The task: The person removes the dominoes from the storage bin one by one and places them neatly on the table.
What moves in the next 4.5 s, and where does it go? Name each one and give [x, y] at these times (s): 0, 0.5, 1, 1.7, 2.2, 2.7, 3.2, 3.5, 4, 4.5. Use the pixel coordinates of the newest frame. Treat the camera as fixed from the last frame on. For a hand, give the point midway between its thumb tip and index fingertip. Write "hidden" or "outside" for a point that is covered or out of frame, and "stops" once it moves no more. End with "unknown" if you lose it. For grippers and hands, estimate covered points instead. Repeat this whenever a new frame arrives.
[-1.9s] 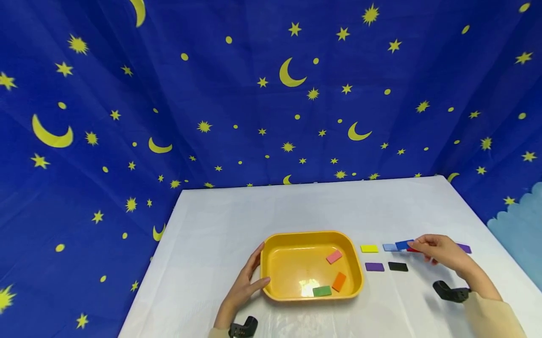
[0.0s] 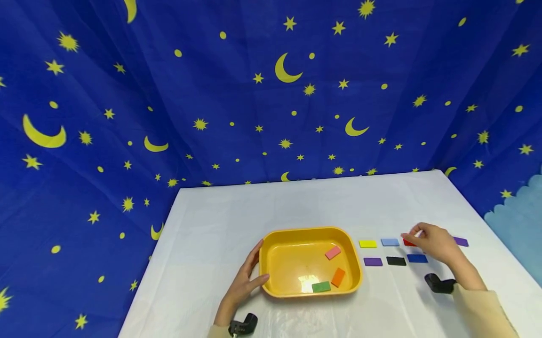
green domino: [321, 286] [321, 286] [320, 288] [308, 271] [309, 271] [307, 271] [308, 273] [308, 272] [307, 260] [318, 246]

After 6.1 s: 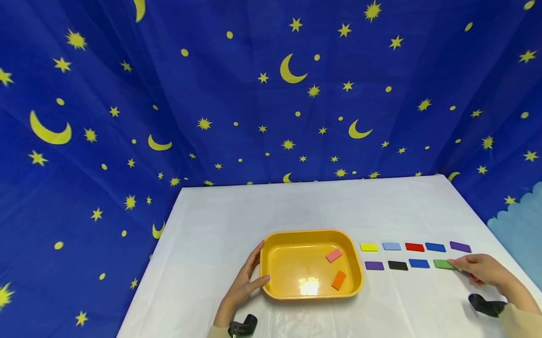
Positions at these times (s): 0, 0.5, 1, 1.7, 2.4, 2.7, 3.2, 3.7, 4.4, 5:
orange domino: [339, 281] [339, 281] [339, 281] [338, 280] [337, 281] [332, 281] [322, 281] [314, 272] [311, 271] [308, 270]

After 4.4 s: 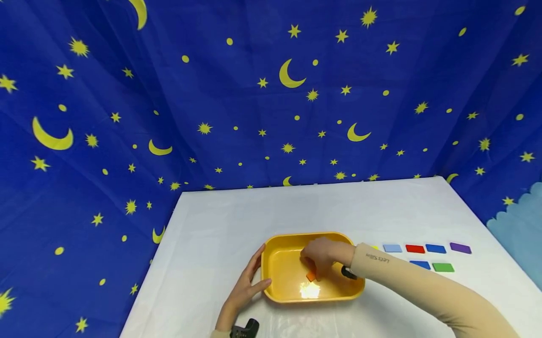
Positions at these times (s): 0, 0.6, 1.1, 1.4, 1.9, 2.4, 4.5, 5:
orange domino: [313, 275] [309, 273] [310, 274] [311, 273] [311, 269] [311, 255] hidden hidden
right hand: [314, 275] [312, 275] [313, 276] [314, 276] [315, 269] [316, 256] unknown

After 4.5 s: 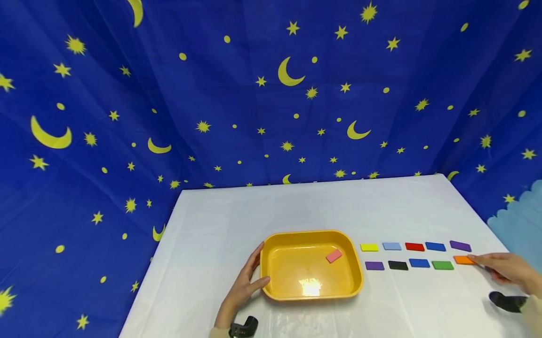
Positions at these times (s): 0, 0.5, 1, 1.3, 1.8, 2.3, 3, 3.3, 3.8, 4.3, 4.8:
pink domino: [334, 255] [334, 255] [334, 255] [334, 255] [334, 255] [331, 258] [317, 263] [319, 265] [316, 266] [312, 264] [311, 250]

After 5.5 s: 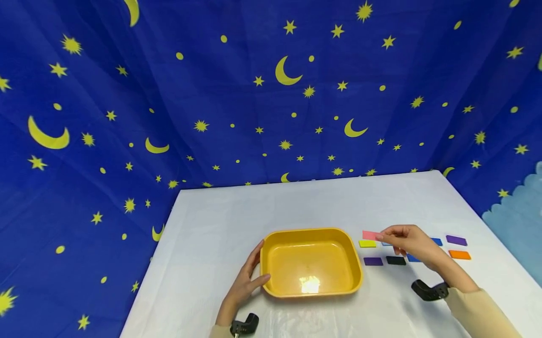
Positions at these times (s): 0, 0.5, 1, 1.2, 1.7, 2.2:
pink domino: [371, 236] [376, 273] [377, 278] [378, 278] [378, 277] hidden
right hand: [376, 239] [381, 273] [384, 281] stops

